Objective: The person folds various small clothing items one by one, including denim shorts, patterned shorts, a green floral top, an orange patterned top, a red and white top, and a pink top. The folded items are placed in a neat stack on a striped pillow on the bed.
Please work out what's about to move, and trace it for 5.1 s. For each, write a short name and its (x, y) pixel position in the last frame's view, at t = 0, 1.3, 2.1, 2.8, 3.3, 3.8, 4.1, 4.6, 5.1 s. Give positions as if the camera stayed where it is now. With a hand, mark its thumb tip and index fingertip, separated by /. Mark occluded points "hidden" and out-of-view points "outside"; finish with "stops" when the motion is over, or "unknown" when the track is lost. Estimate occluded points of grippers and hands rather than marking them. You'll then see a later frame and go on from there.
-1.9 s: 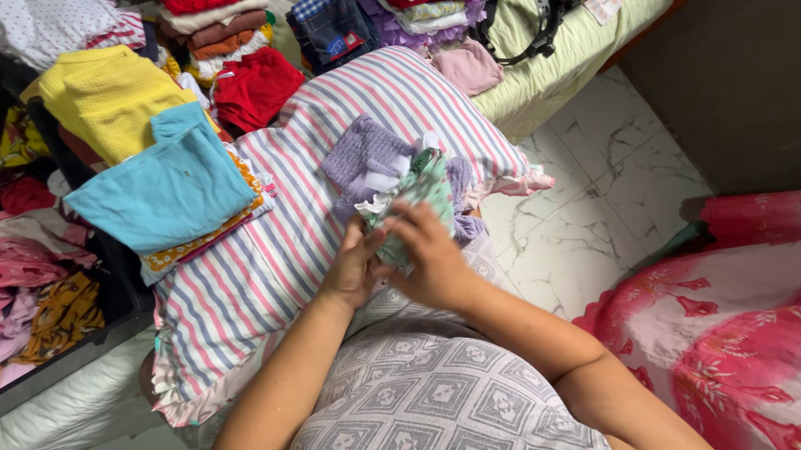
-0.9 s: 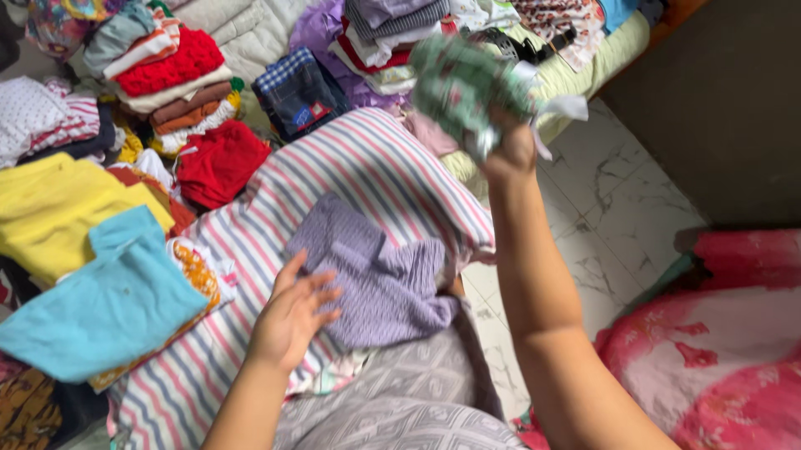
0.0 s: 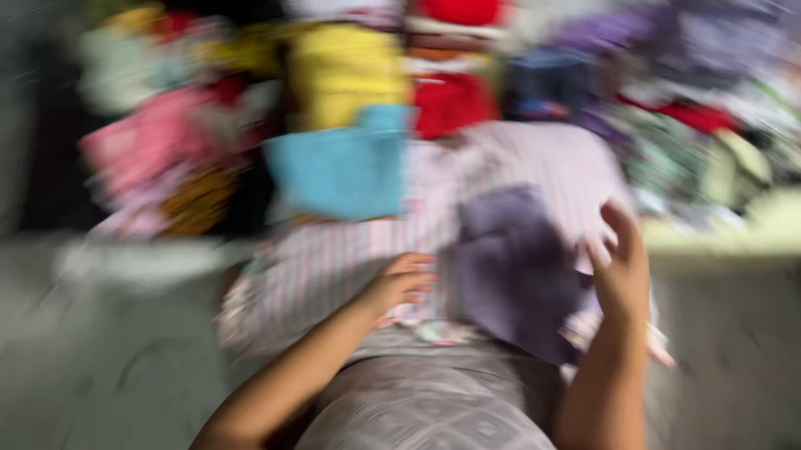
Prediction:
orange floral top: (199, 202) (60, 278) outside (304, 306) (354, 296) (367, 292) (367, 304) (359, 227) (411, 270)
purple knit garment: (516, 269) (532, 252) (492, 251) stops
left hand: (424, 274)/(429, 261) (36, 272)/(52, 238) (174, 448)/(206, 398) (81, 309)/(65, 291) (191, 241)/(208, 232) (293, 282)/(249, 236) (243, 319)/(231, 274) (180, 257)/(170, 253) (335, 314)/(326, 293)
right hand: (584, 245)/(612, 209) (449, 248)/(464, 205) (331, 397)/(333, 297) (489, 307)/(489, 272) (499, 240)/(513, 208) (498, 260)/(511, 247) (540, 306)/(544, 272) (548, 203)/(557, 197) (571, 260)/(584, 246)

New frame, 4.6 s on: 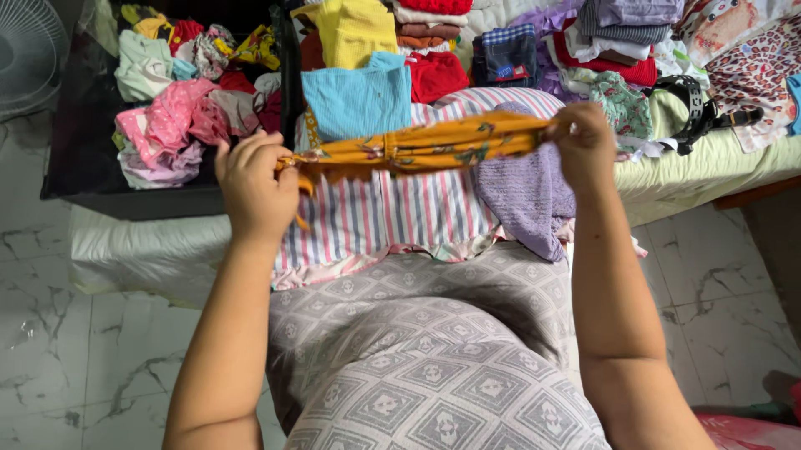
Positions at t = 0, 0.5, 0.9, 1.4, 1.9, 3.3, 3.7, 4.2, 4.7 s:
orange floral top: (419, 146) (447, 199) (446, 202) (417, 202) (422, 206) (455, 65) (449, 93) (437, 76) (437, 76)
white top with red ruffles: (267, 87) (267, 87) (267, 87) (267, 87) (267, 87) (267, 87) (267, 87) (298, 116) (248, 101)
red shorts: (269, 115) (269, 115) (269, 115) (269, 115) (269, 115) (269, 115) (269, 115) (314, 138) (247, 154)
left hand: (291, 167)/(287, 161) (388, 246)/(380, 231) (366, 225)/(341, 205) (367, 221)/(358, 198) (382, 229)/(370, 216) (391, 227)/(405, 224) (325, 228)/(340, 215) (312, 157)/(315, 133) (231, 159)/(242, 142)
right hand: (551, 132)/(557, 123) (572, 194)/(580, 181) (535, 191)/(551, 182) (454, 224)/(460, 201) (474, 216)/(486, 213) (473, 113)/(473, 84) (443, 122)/(436, 101) (474, 139)/(485, 96) (517, 146)/(531, 112)

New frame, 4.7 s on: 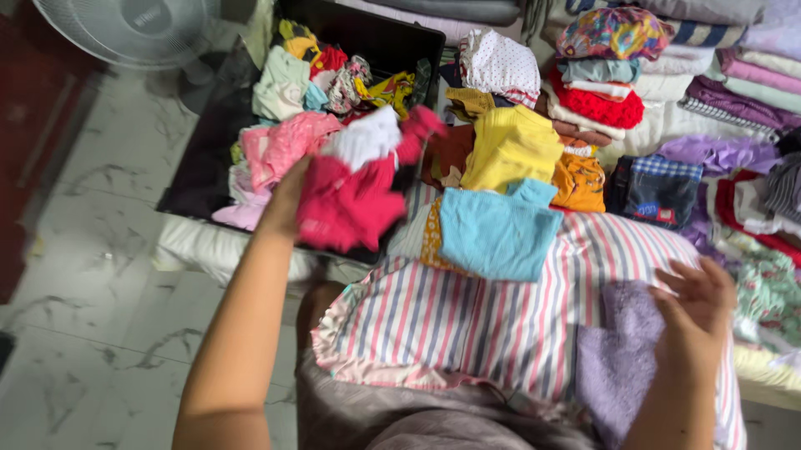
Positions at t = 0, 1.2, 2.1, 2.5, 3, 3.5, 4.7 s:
white top with red ruffles: (370, 138) (643, 376) (572, 391) (603, 426) outside (546, 408) (505, 364)
red shorts: (348, 204) outside outside stops
left hand: (328, 179)/(345, 163) (453, 340)/(461, 291) (518, 397)/(531, 329) (547, 430)/(559, 394) (513, 390)/(549, 371) (479, 358)/(477, 329) (472, 318)/(454, 315)
right hand: (654, 293)/(693, 261) (518, 357)/(535, 334) (642, 370)/(636, 361) (795, 396)/(776, 381) (795, 429)/(723, 360) (661, 412)/(686, 380) (561, 348)/(572, 337)

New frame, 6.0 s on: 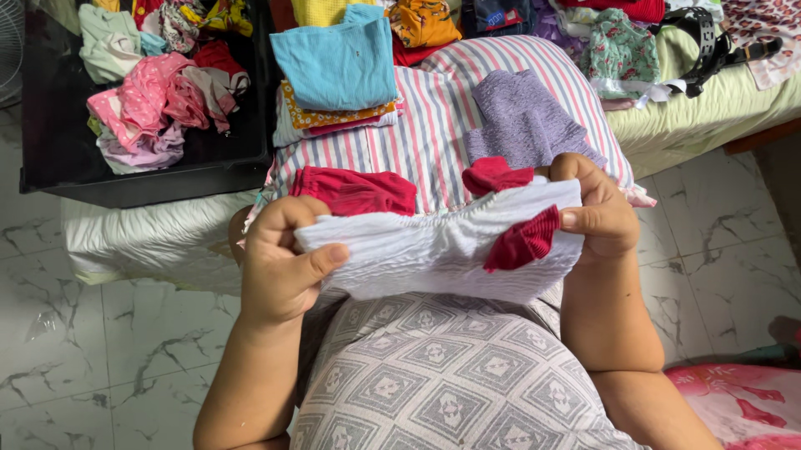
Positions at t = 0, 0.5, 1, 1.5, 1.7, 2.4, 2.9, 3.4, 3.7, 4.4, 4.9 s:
white top with red ruffles: (441, 250) (467, 233) (427, 223) (402, 229) (419, 236) (438, 257) (426, 276) (425, 261) (437, 249) (450, 264) (430, 236)
left hand: (345, 250)/(314, 240) (410, 233)/(389, 244) (387, 211)/(374, 228) (373, 212)/(366, 220) (398, 228)/(391, 215) (420, 271)/(409, 270) (366, 268)/(357, 270) (371, 280)/(355, 262) (368, 282)/(344, 250) (322, 284)/(323, 265) (326, 257)/(322, 262)
right hand: (567, 217)/(571, 204) (536, 213)/(538, 210) (460, 218)/(471, 185) (434, 251)/(436, 233) (446, 256)/(439, 242) (443, 281)/(466, 272) (483, 282)/(515, 268) (494, 264)/(502, 254) (507, 235)/(522, 217) (580, 247)/(586, 228) (546, 215)/(549, 216)

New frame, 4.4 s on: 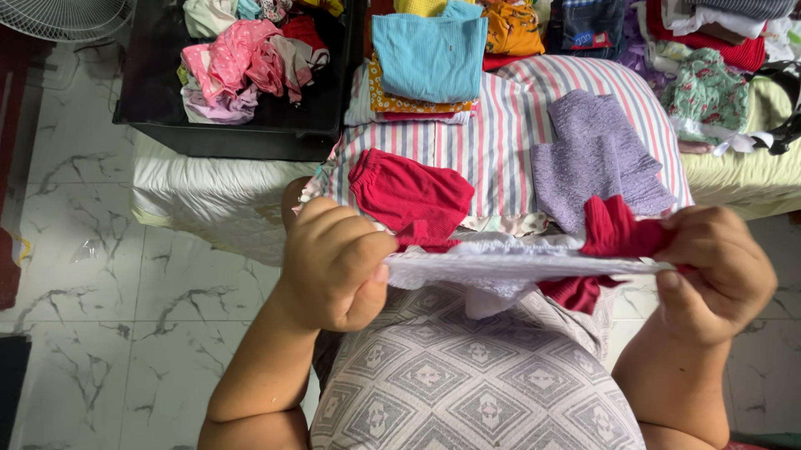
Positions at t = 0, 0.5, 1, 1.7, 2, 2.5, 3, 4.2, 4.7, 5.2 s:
white top with red ruffles: (513, 264) (494, 233) (511, 244) (527, 243) (513, 260) (514, 270) (505, 262) (503, 246) stops
left hand: (385, 259)/(392, 239) (391, 233)/(391, 236) (374, 211)/(376, 207) (509, 254)/(507, 246) (497, 253)/(493, 253) (494, 279)/(498, 271) (490, 264)/(489, 263) (500, 264)/(498, 253) (479, 263)/(492, 257) (484, 267)/(494, 262)
right hand: (650, 272)/(659, 254) (611, 234)/(617, 236) (658, 232)/(681, 222) (538, 257)/(544, 238) (537, 264)/(541, 262) (549, 264)/(540, 265) (523, 265)/(521, 260) (505, 271)/(525, 262) (516, 273)/(516, 256) (516, 275)/(523, 259)

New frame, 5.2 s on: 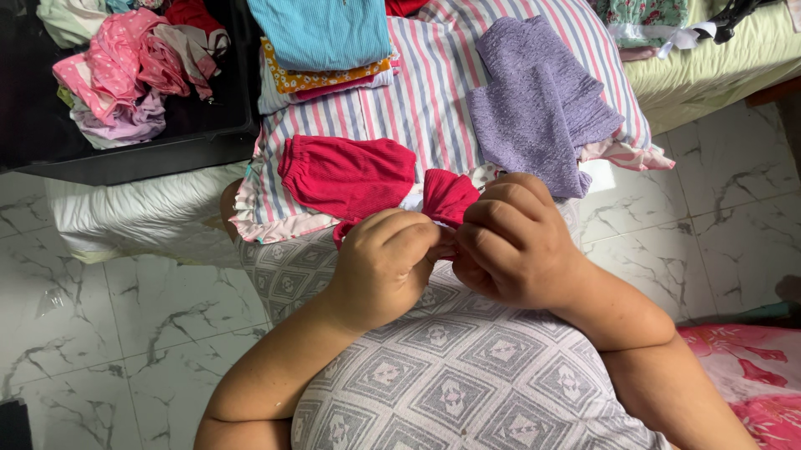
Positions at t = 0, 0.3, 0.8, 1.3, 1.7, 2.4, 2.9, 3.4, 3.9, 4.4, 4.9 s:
white top with red ruffles: (446, 219) (446, 223) (446, 240) (449, 230) (451, 225) (452, 250) (454, 257) (456, 229) (524, 200) (519, 197) (358, 216)
left hand: (430, 242)/(437, 237) (447, 250)/(444, 240) (451, 257)/(445, 245) (458, 262)/(449, 252) (444, 252)/(447, 240) (464, 264)/(454, 250) (455, 269)/(448, 253) (453, 248)/(441, 226) (413, 259)/(398, 248) (407, 250)/(380, 242) (330, 210)/(332, 207)
right hand: (463, 245)/(464, 229) (480, 235)/(476, 233) (477, 244)/(475, 248) (477, 250)/(474, 241) (473, 262)/(469, 241) (482, 243)/(479, 248) (482, 250)/(475, 253) (496, 231)/(496, 187) (656, 127)/(659, 101) (648, 143)/(650, 111) (466, 217)/(468, 192)

